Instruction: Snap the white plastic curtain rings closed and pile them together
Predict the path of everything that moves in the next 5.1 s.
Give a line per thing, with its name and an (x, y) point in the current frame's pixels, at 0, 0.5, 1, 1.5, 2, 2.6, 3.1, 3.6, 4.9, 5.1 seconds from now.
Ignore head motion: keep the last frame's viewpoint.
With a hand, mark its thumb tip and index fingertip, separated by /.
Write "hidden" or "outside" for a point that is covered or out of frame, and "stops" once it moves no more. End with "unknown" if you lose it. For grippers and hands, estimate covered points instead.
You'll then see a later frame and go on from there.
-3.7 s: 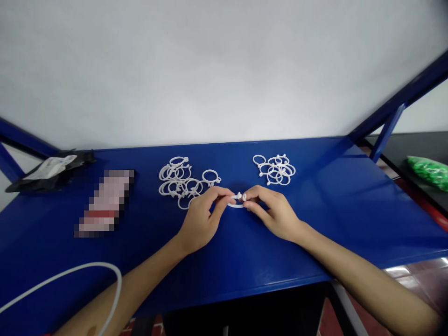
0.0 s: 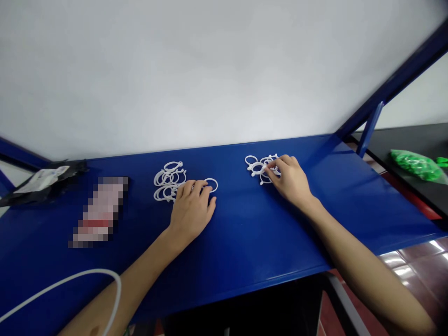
white plastic curtain ring: (210, 185) (226, 194) (230, 201) (233, 209) (230, 210) (267, 158) hidden hidden hidden hidden
left hand: (213, 196)/(213, 191) (225, 202)/(228, 203) (229, 204)/(228, 193) (228, 206)/(230, 210) (228, 207)/(225, 219) (213, 197)/(209, 190) (213, 196)/(219, 192) (224, 204)/(228, 205) (230, 205)/(227, 196) (226, 203)/(227, 202)
right hand: (267, 167)/(268, 170) (245, 194)/(242, 186) (238, 207)/(238, 206) (239, 206)/(238, 211) (237, 214)/(237, 219) (267, 162)/(263, 162) (262, 165)/(259, 162) (234, 211)/(228, 208) (240, 203)/(234, 204) (239, 204)/(234, 203)

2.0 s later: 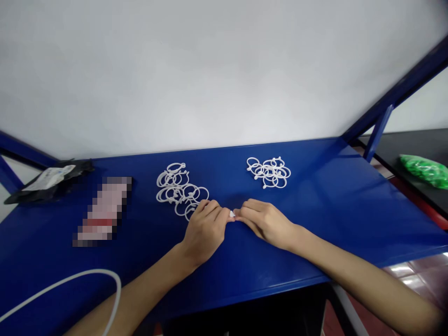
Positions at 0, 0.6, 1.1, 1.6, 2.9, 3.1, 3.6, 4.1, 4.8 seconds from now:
white plastic curtain ring: (232, 214) (271, 161) hidden hidden hidden hidden hidden hidden hidden
white plastic curtain ring: hidden hidden hidden (234, 209) (236, 208) (234, 207) (234, 215) (279, 170) hidden
white plastic curtain ring: hidden hidden hidden (195, 194) (195, 194) (195, 194) (195, 194) (211, 202) (233, 212)
left hand: (231, 210)/(227, 223) (215, 200)/(212, 192) (216, 199)/(222, 194) (227, 208)/(231, 209) (232, 209)/(230, 199) (228, 206)/(229, 206) (230, 210)/(232, 216) (207, 198)/(209, 194) (227, 210)/(230, 206)
right hand: (239, 219)/(239, 223) (271, 165)/(267, 165) (266, 168)/(263, 165) (237, 215)/(231, 211) (243, 207)/(237, 207) (241, 208)/(237, 206) (239, 219)/(238, 220) (273, 170)/(276, 170) (239, 217)/(232, 214)

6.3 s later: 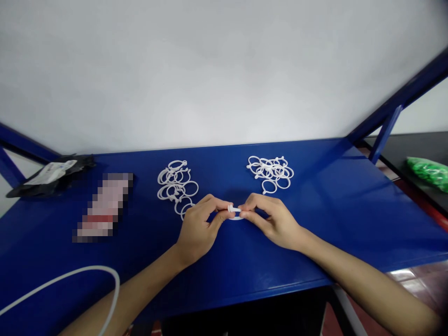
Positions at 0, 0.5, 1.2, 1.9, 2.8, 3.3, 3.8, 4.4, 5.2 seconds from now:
white plastic curtain ring: (235, 214) (235, 217) (274, 184) hidden hidden hidden hidden hidden hidden
white plastic curtain ring: (189, 213) (189, 213) (210, 211) (232, 209) (236, 207) (272, 174) hidden hidden hidden
white plastic curtain ring: (190, 189) (190, 189) (190, 189) (190, 189) (190, 189) (212, 198) (236, 210) (233, 204) (236, 217)
left hand: (230, 208)/(232, 210) (232, 212)/(235, 218) (207, 205)/(209, 196) (228, 211)/(233, 202) (230, 208)/(234, 206) (208, 196)/(214, 188) (227, 209)/(234, 204) (225, 201)/(228, 201) (231, 212)/(235, 220)
right hand: (243, 214)/(243, 218) (243, 219)/(239, 224) (270, 186)/(272, 187) (238, 216)/(233, 210) (239, 211)/(239, 211) (267, 176)/(268, 171) (242, 215)/(233, 212) (242, 219)/(236, 211) (240, 221)/(240, 227)

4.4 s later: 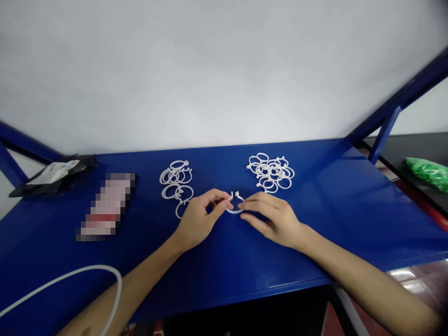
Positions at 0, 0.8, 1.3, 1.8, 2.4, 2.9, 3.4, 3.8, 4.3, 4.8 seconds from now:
white plastic curtain ring: (235, 203) (238, 217) (284, 165) hidden hidden hidden hidden hidden hidden hidden
white plastic curtain ring: hidden hidden hidden (186, 178) (238, 207) (239, 218) (238, 219) (249, 193) (273, 167) hidden
left hand: (227, 201)/(230, 201) (233, 212)/(238, 220) (191, 178)/(189, 169) (193, 180)/(191, 182) (233, 209)/(234, 211) (232, 212)/(237, 218) (234, 217)/(240, 220) (222, 197)/(220, 188) (195, 194)/(202, 186) (235, 219)/(237, 222)
right hand: (244, 218)/(238, 211) (242, 221)/(242, 227) (278, 165)/(275, 163) (274, 168)/(273, 161) (244, 209)/(244, 211) (240, 215)/(241, 220) (241, 219)/(240, 226) (248, 198)/(249, 198) (269, 170)/(265, 168) (247, 201)/(239, 192)

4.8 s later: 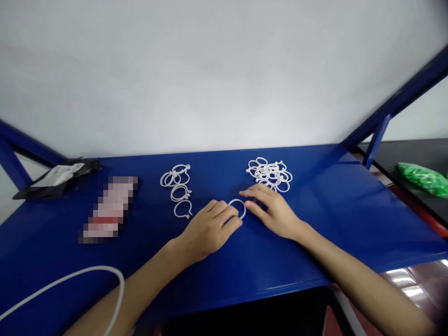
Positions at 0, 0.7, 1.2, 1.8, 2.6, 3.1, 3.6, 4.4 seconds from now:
white plastic curtain ring: (237, 209) (240, 210) (238, 213) (237, 213) (263, 174) hidden hidden hidden
white plastic curtain ring: hidden hidden hidden hidden hidden hidden (202, 194) (236, 229)
left hand: (236, 221)/(237, 224) (231, 206)/(232, 205) (234, 210)/(238, 206) (233, 211)/(241, 210) (192, 195)/(194, 191) (191, 192)/(191, 193) (206, 191)/(206, 194) (234, 211)/(232, 218)
right hand: (247, 203)/(239, 194) (243, 206)/(243, 205) (243, 214)/(243, 218) (243, 221)/(237, 220) (260, 183)/(251, 183) (256, 192)/(249, 191) (242, 212)/(237, 211) (235, 223)/(235, 220)

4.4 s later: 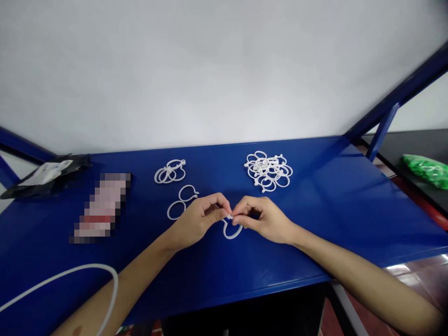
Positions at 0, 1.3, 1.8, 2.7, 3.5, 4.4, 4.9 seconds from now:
white plastic curtain ring: (232, 227) (263, 178) hidden hidden hidden hidden hidden
white plastic curtain ring: (188, 194) hidden (200, 197) (234, 210) (246, 189) (250, 184) (250, 184)
white plastic curtain ring: (176, 210) (176, 210) (176, 210) (176, 210) hidden (219, 207) (233, 207)
left hand: (231, 208)/(228, 215) (197, 191)/(207, 180) (201, 189)/(200, 192) (228, 207)/(227, 211) (219, 201)/(225, 195) (215, 198)/(213, 202) (231, 206)/(228, 210)
right hand: (232, 220)/(232, 217) (259, 181)/(257, 183) (269, 188)/(265, 187) (237, 209)/(237, 209) (243, 204)/(244, 205) (241, 206)/(239, 199) (238, 208)/(237, 211)

